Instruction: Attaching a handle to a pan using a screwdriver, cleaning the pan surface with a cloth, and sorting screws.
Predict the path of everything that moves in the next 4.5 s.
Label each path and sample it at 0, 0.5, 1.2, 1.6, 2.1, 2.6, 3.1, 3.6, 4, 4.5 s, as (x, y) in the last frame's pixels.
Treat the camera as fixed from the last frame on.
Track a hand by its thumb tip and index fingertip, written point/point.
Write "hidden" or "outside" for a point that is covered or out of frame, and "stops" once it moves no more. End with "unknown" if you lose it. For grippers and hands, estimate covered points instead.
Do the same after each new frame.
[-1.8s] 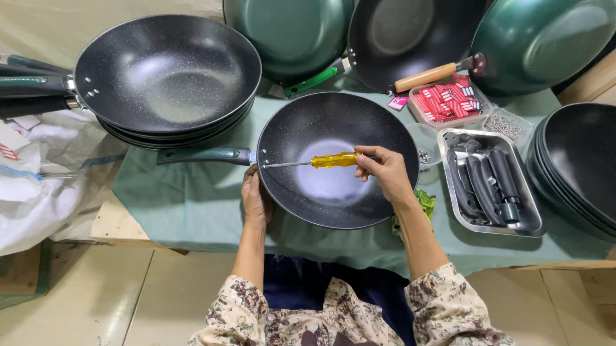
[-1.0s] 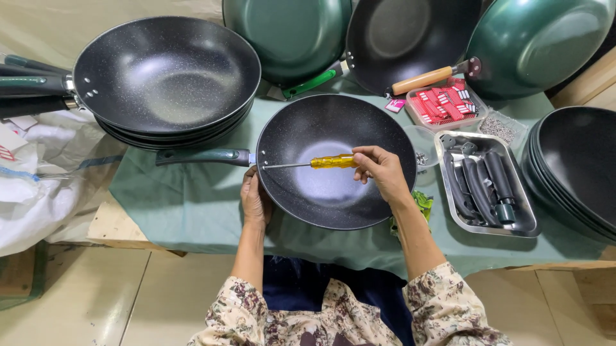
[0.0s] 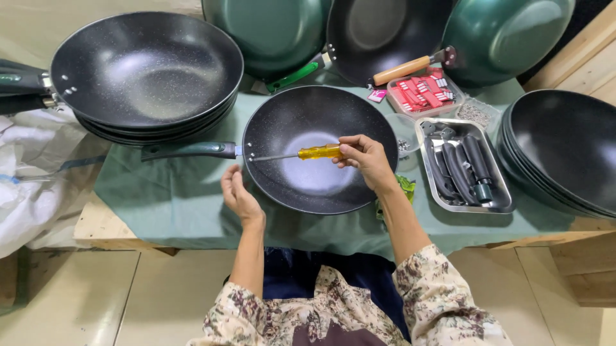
black speckled wok with dark green handle: (321, 150) (321, 150) (321, 150) (321, 150) (326, 154) (324, 151) (319, 116) (319, 106) stops
yellow-handled screwdriver: (308, 154) (424, 182) (439, 208) (424, 197) hidden hidden hidden hidden hidden hidden
left hand: (235, 173)/(235, 167) (403, 210)/(415, 195) (436, 213)/(425, 198) (415, 219)/(425, 214) (269, 186)/(270, 206) (288, 193)/(279, 178) (287, 174)/(271, 154) (278, 164)/(271, 159) (287, 163)/(280, 167) (277, 165)/(263, 144)
right hand: (340, 147)/(339, 140) (465, 202)/(469, 192) (443, 232)/(454, 226) (420, 222)/(423, 219) (392, 171)/(398, 166) (390, 157)/(389, 156) (386, 146)/(393, 135) (389, 84)/(408, 66) (391, 77)/(395, 73) (397, 90)/(398, 87)

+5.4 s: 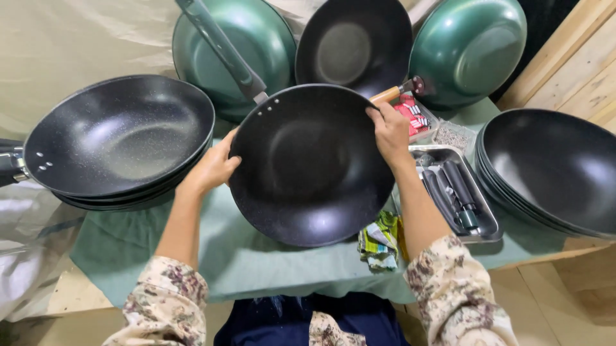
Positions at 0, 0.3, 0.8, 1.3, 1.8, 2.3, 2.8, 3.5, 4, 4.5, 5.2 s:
black speckled wok with dark green handle: (312, 164) (314, 166) (306, 173) (285, 186) (278, 183) (275, 175) (277, 164) stops
left hand: (244, 163)/(248, 127) (249, 183)/(243, 168) (271, 232)/(250, 217) (225, 213)/(224, 201) (262, 226)/(247, 216) (259, 220)/(249, 216) (226, 190)/(223, 194) (265, 211)/(265, 214) (254, 205)/(257, 205) (338, 206)/(348, 199) (390, 141)/(396, 139)
right hand: (369, 109)/(369, 114) (388, 132)/(389, 137) (383, 175)/(383, 182) (347, 215)/(363, 191) (323, 225)/(351, 206) (325, 214)/(347, 201) (316, 202)/(340, 188) (305, 211)/(335, 196) (304, 215)/(324, 202) (366, 198)/(360, 188) (414, 129)/(410, 129)

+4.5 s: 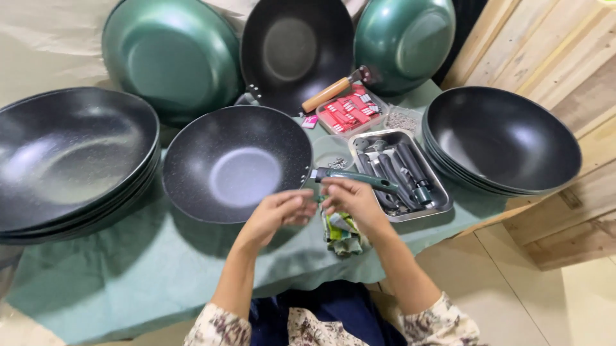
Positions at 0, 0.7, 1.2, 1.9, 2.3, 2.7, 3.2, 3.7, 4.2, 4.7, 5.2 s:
red label tag with white back: hidden hidden hidden hidden (351, 128) (347, 129) (345, 132) (341, 145) (342, 195) (333, 213) (335, 222)
small metal ball chain: hidden hidden hidden hidden hidden hidden (389, 110) (369, 112) (340, 159) (337, 183) (334, 188)
left hand: (302, 200)/(312, 192) (347, 130)/(354, 127) (345, 132)/(350, 126) (353, 114)/(357, 112) (340, 117)/(344, 115) (336, 121)/(340, 116) (334, 125)/(337, 119) (331, 138)/(332, 130) (333, 187)/(335, 174) (325, 203)/(326, 194) (325, 210)/(327, 197)
right hand: (329, 188)/(323, 179) (370, 115)/(365, 116) (363, 121)/(367, 121) (391, 127)/(391, 127) (395, 127)/(394, 132) (396, 113)/(395, 113) (395, 105)/(398, 95) (375, 106)/(379, 92) (344, 155)/(341, 142) (341, 177)/(337, 165) (338, 181)/(333, 173)

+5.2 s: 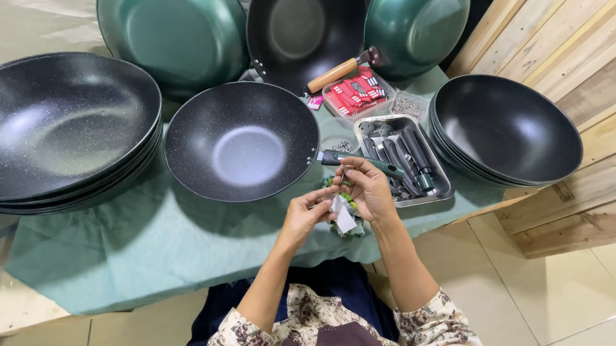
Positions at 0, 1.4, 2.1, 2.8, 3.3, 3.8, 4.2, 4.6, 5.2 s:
red label tag with white back: (343, 213) (325, 198) (326, 199) (330, 206) (339, 209) (354, 211) (363, 210) (369, 196) (371, 197)
small metal ball chain: (343, 178) (326, 203) hidden hidden hidden (354, 200) (366, 195) (381, 191) (379, 186)
left hand: (332, 200)/(335, 187) (322, 203)/(323, 192) (323, 205)/(323, 198) (322, 206)/(328, 195) (333, 199)/(335, 197) (349, 195)/(350, 195) (358, 190)/(356, 190) (369, 193)/(367, 192) (374, 190)/(371, 189)
right hand: (347, 171)/(343, 162) (329, 202)/(328, 199) (328, 203)/(326, 200) (334, 197)/(333, 194) (340, 197)/(338, 195) (358, 205)/(357, 197) (374, 201)/(375, 197) (391, 194)/(389, 188) (382, 183)/(387, 179)

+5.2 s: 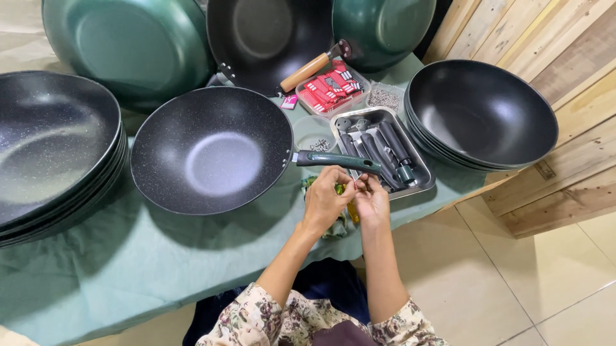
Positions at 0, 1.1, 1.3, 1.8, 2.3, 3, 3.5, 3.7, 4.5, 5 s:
red label tag with white back: (352, 190) (362, 186) (364, 184) (366, 187) (369, 190) (353, 193) (357, 183) (357, 183) (358, 181) hidden
left hand: (351, 184)/(349, 184) (358, 182)/(355, 179) (359, 182)/(357, 179) (366, 181)/(364, 182) (364, 184)/(363, 184) (363, 184)/(365, 182) (354, 175)/(353, 174) (352, 175)/(351, 174) (359, 174)/(360, 173) (356, 173)/(356, 149)
right hand: (365, 175)/(370, 171) (366, 178)/(370, 177) (372, 174)/(377, 174) (396, 178)/(373, 171) (387, 175)/(371, 172) (367, 172)/(367, 161) stops

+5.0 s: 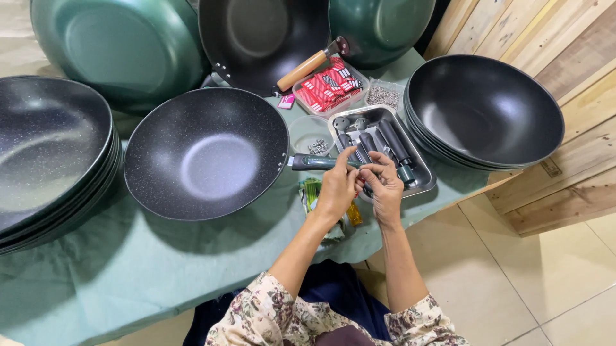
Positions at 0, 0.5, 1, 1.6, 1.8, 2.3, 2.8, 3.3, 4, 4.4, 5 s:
green striped cloth: (311, 197) (311, 197) (311, 197) (311, 197) (311, 197) (311, 197) (311, 197) (311, 197) (311, 197) (311, 197) (293, 220)
left hand: (354, 173)/(354, 148) (360, 180)/(352, 140) (360, 178)/(359, 152) (360, 171)/(359, 169) (359, 172)/(358, 170) (357, 172)/(355, 170) (362, 170)/(358, 171) (362, 171)/(357, 171) (358, 169)/(355, 168) (320, 170)/(323, 167) (293, 179)/(294, 166)
right hand: (363, 170)/(363, 169) (358, 172)/(358, 168) (363, 169)/(361, 171) (365, 168)/(362, 170) (365, 169)/(363, 170) (364, 170)/(365, 167) (364, 169)/(368, 164) (364, 167)/(366, 165) (368, 169)/(366, 166) (353, 191)/(351, 186) (333, 215)/(323, 202)

